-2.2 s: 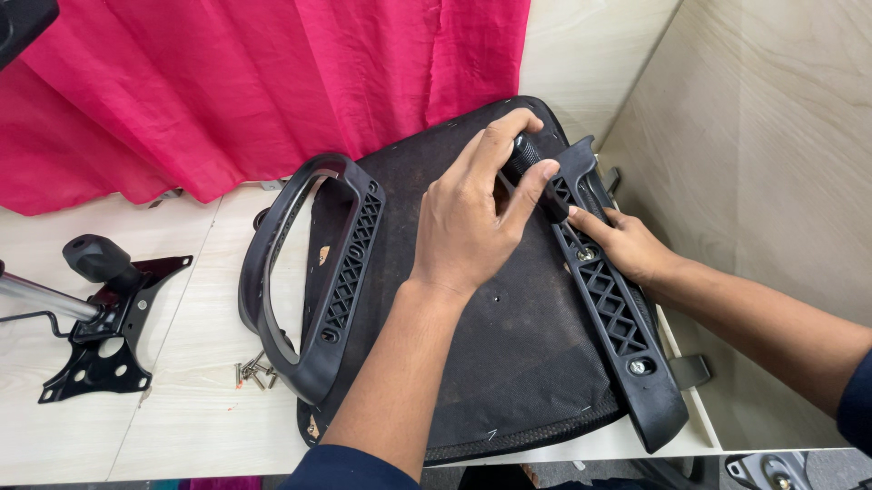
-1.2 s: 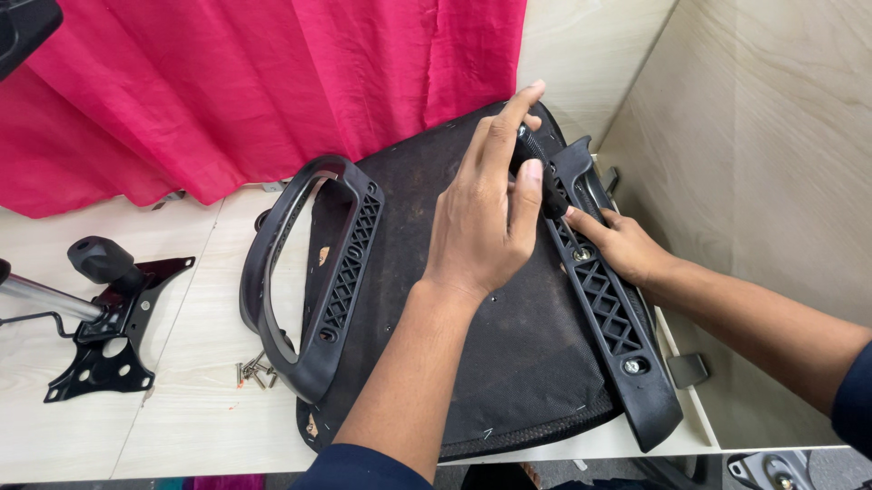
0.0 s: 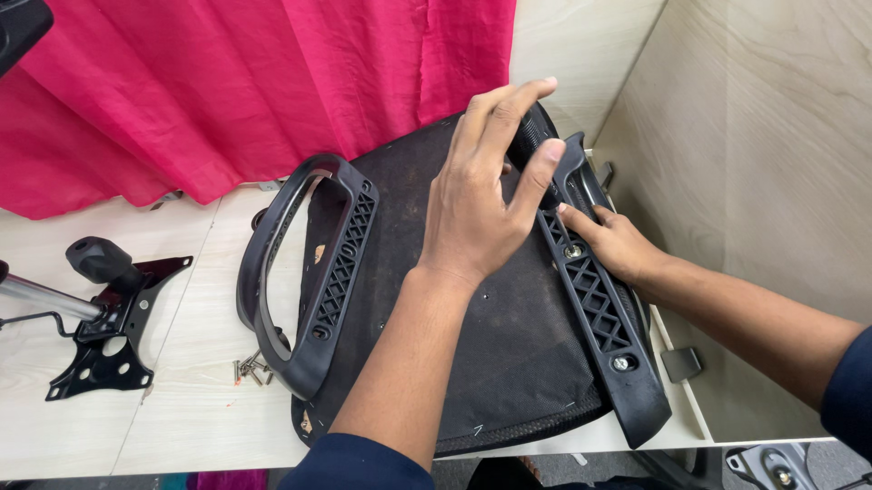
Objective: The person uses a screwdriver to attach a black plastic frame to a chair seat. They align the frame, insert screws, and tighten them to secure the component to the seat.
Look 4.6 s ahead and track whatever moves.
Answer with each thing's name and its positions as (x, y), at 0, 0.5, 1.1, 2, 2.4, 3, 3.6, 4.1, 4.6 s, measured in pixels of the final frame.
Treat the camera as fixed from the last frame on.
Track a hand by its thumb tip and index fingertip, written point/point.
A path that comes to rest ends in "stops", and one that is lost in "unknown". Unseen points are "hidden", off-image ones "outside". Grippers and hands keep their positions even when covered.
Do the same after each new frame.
black-handled screwdriver: (548, 184) (544, 196) (542, 202) (538, 184) (543, 184) (533, 189) (545, 186) (550, 186) (556, 184)
left hand: (559, 141)/(550, 83) (561, 157)/(544, 109) (562, 161)/(541, 126) (528, 137)/(529, 81) (556, 145)/(546, 99) (525, 145)/(516, 98) (551, 141)/(540, 98) (542, 145)/(542, 98) (554, 140)/(543, 72)
right hand: (564, 208)/(569, 228) (563, 210)/(567, 229) (565, 210)/(563, 229) (562, 208)/(593, 216) (564, 211)/(564, 232) (562, 206)/(568, 229) (564, 208)/(567, 224) (567, 212)/(568, 224) (565, 212)/(562, 228)

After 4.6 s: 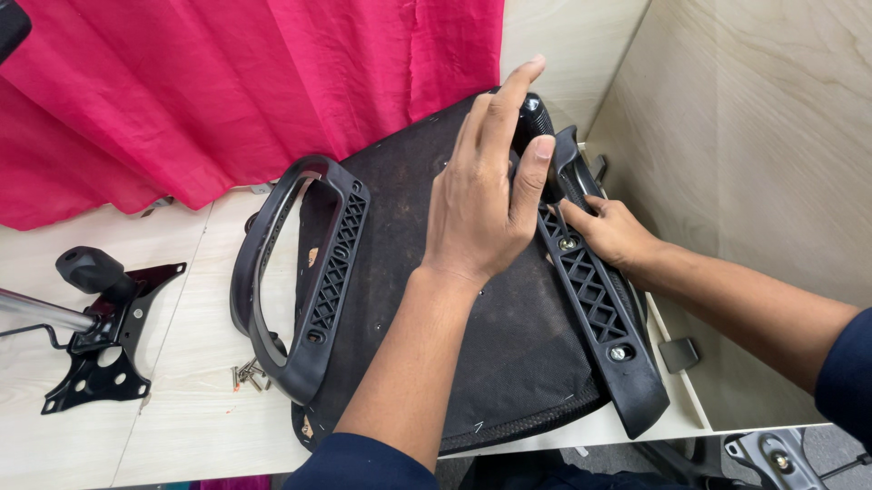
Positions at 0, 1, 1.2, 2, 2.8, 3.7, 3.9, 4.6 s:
left hand: (546, 134)/(532, 66) (571, 107)/(536, 76) (551, 120)/(527, 54) (541, 123)/(517, 47) (571, 131)/(532, 49) (538, 119)/(541, 76) (559, 126)/(546, 78) (565, 118)/(539, 74)

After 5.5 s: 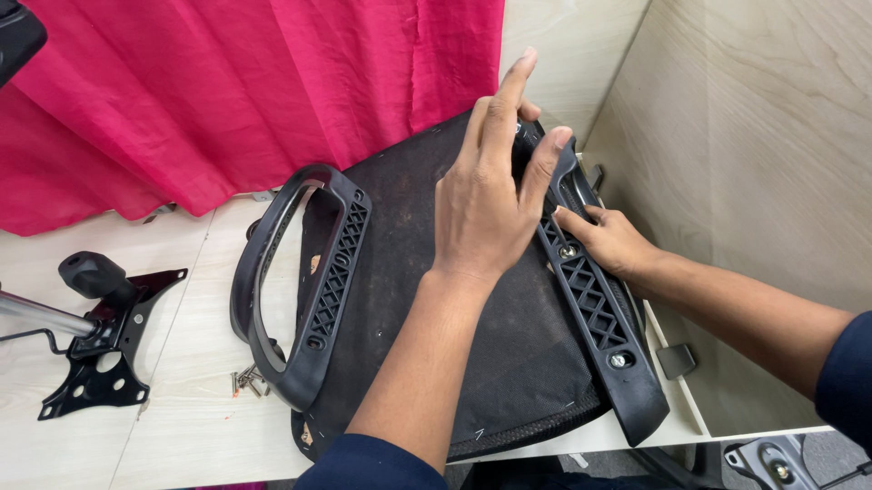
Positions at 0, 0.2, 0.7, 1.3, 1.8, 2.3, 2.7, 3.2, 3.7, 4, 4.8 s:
black-handled screwdriver: (544, 188) (550, 179) (548, 172) (570, 170) (576, 165) (570, 170) (568, 172) (564, 175) (567, 170) (560, 178) (561, 181)
left hand: (563, 135)/(515, 59) (542, 125)/(520, 65) (590, 138)/(544, 110) (571, 106)/(573, 49) (566, 111)/(590, 59) (599, 127)/(591, 59) (588, 121)/(590, 66) (589, 114)/(587, 70) (567, 103)/(571, 60) (586, 120)/(542, 94) (608, 130)/(574, 104)

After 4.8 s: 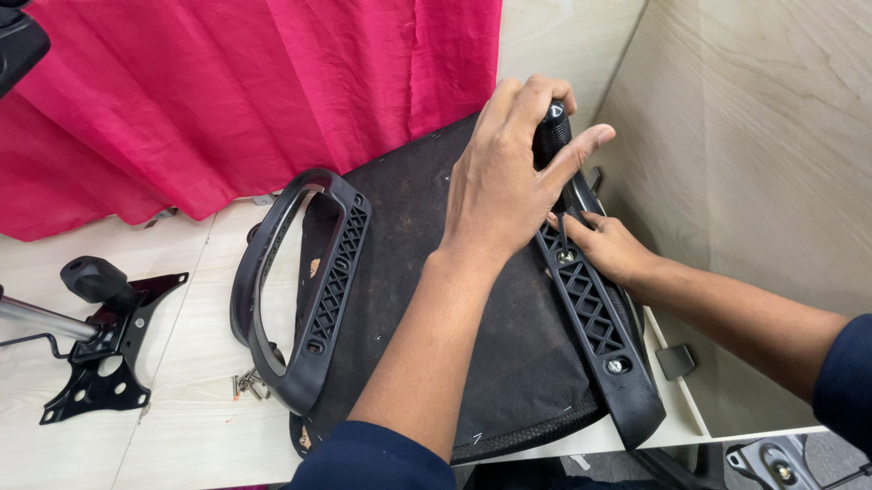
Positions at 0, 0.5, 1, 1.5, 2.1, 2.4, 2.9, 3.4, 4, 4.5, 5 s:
black-handled screwdriver: (559, 184) (554, 186) (517, 141) (446, 304) (465, 319) (469, 322) (499, 349) (462, 309) (495, 348) (475, 333) (452, 285)
left hand: (605, 134)/(571, 108) (582, 123)/(563, 121) (577, 101)/(548, 87) (566, 258)/(560, 237) (571, 261)/(569, 251) (568, 255)/(560, 254) (574, 253)/(557, 277) (568, 260)/(564, 253) (567, 257)/(564, 268) (574, 258)/(562, 256) (571, 257)/(566, 250)

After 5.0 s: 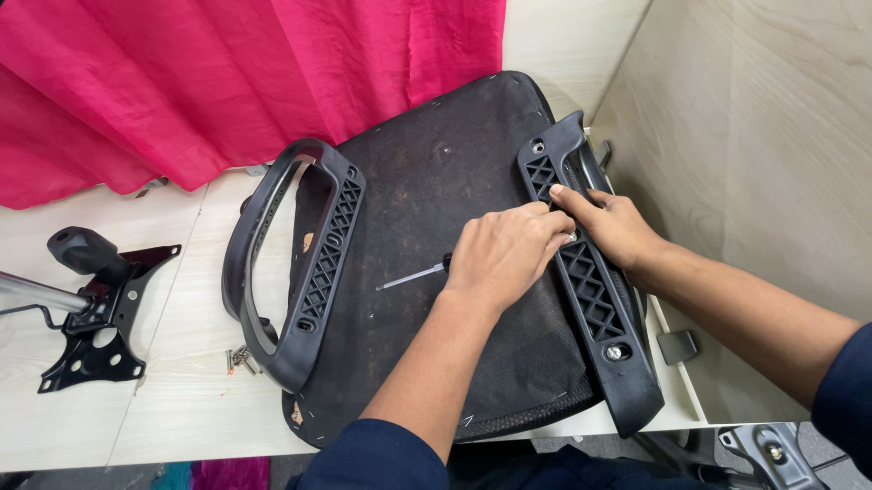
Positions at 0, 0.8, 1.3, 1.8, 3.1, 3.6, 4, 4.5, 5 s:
black-handled screwdriver: (446, 264) (476, 304) (463, 285) (447, 245) (459, 285) (458, 302) (456, 279) (474, 306) (452, 277)
right hand: (555, 188)/(554, 213) (551, 188)/(552, 209) (552, 186)/(555, 209) (554, 187)/(561, 209) (553, 188)/(561, 214) (555, 188)/(572, 208) (552, 190)/(572, 208) (554, 189)/(572, 205) (555, 191)/(564, 211)

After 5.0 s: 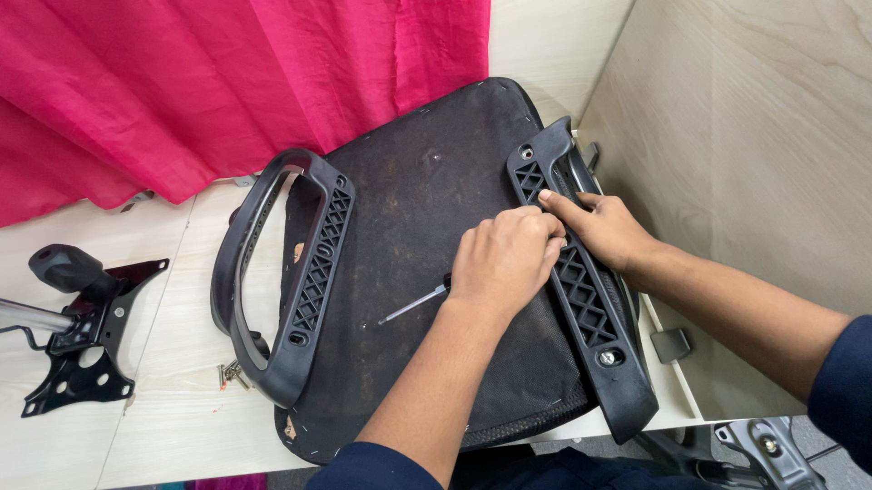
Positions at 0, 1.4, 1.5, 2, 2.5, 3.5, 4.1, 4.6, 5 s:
black-handled screwdriver: (446, 286) (458, 286) (467, 298) (466, 314) (469, 309) (484, 319) (468, 308) (464, 318) (461, 325)
right hand: (545, 197)/(555, 216) (548, 200)/(576, 196) (548, 198)/(575, 197) (544, 200)/(578, 199) (546, 201)/(567, 207) (546, 200)/(553, 214) stops

